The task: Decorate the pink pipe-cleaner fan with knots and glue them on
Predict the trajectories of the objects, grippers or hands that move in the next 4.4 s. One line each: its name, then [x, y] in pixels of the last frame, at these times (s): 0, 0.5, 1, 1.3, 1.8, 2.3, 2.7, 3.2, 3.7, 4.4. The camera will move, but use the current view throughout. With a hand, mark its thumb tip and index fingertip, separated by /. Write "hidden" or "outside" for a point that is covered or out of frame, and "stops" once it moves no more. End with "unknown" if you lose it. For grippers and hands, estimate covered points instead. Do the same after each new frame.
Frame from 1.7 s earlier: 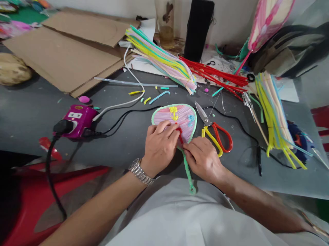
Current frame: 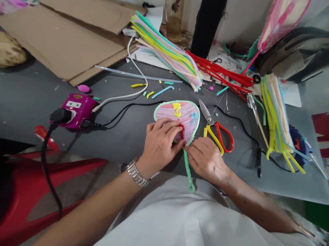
left hand: [184, 139]/[183, 130] [183, 140]/[184, 130] [182, 141]/[185, 131] [178, 139]/[182, 125] [170, 136]/[180, 127] [174, 141]/[184, 132] [175, 142]/[185, 133] [167, 143]/[179, 130] [176, 143]/[184, 131] [174, 140]/[185, 132]
right hand: [190, 150]/[189, 157] [189, 151]/[184, 153] [188, 151]/[186, 154] [189, 151]/[185, 154] [188, 151]/[186, 153] [188, 151]/[186, 154] [188, 151]/[186, 154] [188, 151]/[185, 153] [188, 151]/[186, 155] [188, 149]/[183, 151]

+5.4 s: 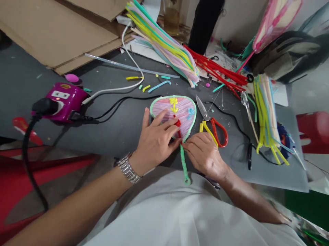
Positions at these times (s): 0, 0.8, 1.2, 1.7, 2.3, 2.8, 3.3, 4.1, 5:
left hand: [180, 137]/[181, 132] [179, 136]/[180, 132] [177, 136]/[179, 133] [169, 134]/[179, 123] [173, 132]/[181, 126] stops
right hand: [187, 148]/[184, 151] [184, 134]/[184, 139] [184, 133]/[183, 138] [183, 133]/[184, 139] [182, 133]/[184, 139] [186, 135]/[187, 141] [182, 138]/[181, 139] [184, 136]/[182, 141] [185, 135]/[183, 141]

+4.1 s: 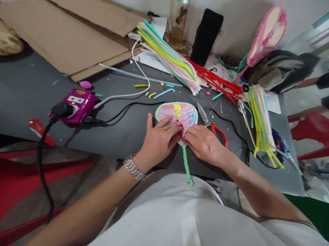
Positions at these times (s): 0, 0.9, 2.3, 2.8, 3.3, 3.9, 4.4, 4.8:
red pipe-cleaner knot: [181, 129] [181, 129] [182, 129] [182, 131] [182, 131] [181, 132] [180, 136] [180, 137]
left hand: [178, 135]/[183, 130] [177, 135]/[183, 130] [176, 138]/[183, 134] stops
right hand: [187, 140]/[185, 145] [187, 139]/[185, 144] [191, 141]/[186, 147] [189, 140]/[186, 146] [192, 140]/[186, 147] [187, 140]/[186, 143] [184, 138]/[181, 139] [186, 137]/[181, 136]

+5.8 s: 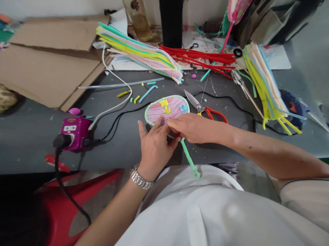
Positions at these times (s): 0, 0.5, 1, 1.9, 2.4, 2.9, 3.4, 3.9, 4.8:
right hand: [183, 132]/[174, 133] [187, 128]/[178, 130] [184, 128]/[178, 130] [195, 136]/[183, 135] [186, 143]/[179, 141] [186, 143]/[179, 140] [182, 134]/[180, 137] [184, 135]/[181, 138] [178, 130]/[177, 130]

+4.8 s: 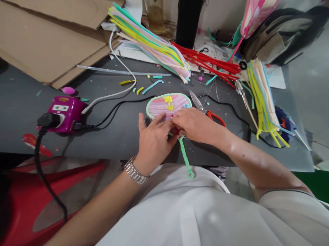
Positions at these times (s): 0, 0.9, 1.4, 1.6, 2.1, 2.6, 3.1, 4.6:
right hand: [178, 129]/[177, 129] [185, 127]/[181, 132] [181, 132]/[182, 135] [182, 130]/[181, 133] [183, 140]/[180, 137] [186, 140]/[180, 138] [185, 128]/[182, 134] [184, 128]/[183, 132]

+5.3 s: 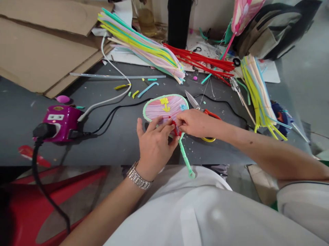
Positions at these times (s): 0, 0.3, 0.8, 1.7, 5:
blue hot glue gun: [281, 119] [281, 119] [281, 119] [281, 119] [292, 116]
left hand: [176, 134]/[177, 130] [176, 134]/[176, 130] [176, 135]/[177, 128] [177, 136]/[178, 129] [170, 124]/[170, 117]
right hand: [183, 127]/[182, 129] [184, 128]/[182, 129] [190, 135]/[186, 136] [183, 136]/[184, 138] [297, 128]/[281, 133]

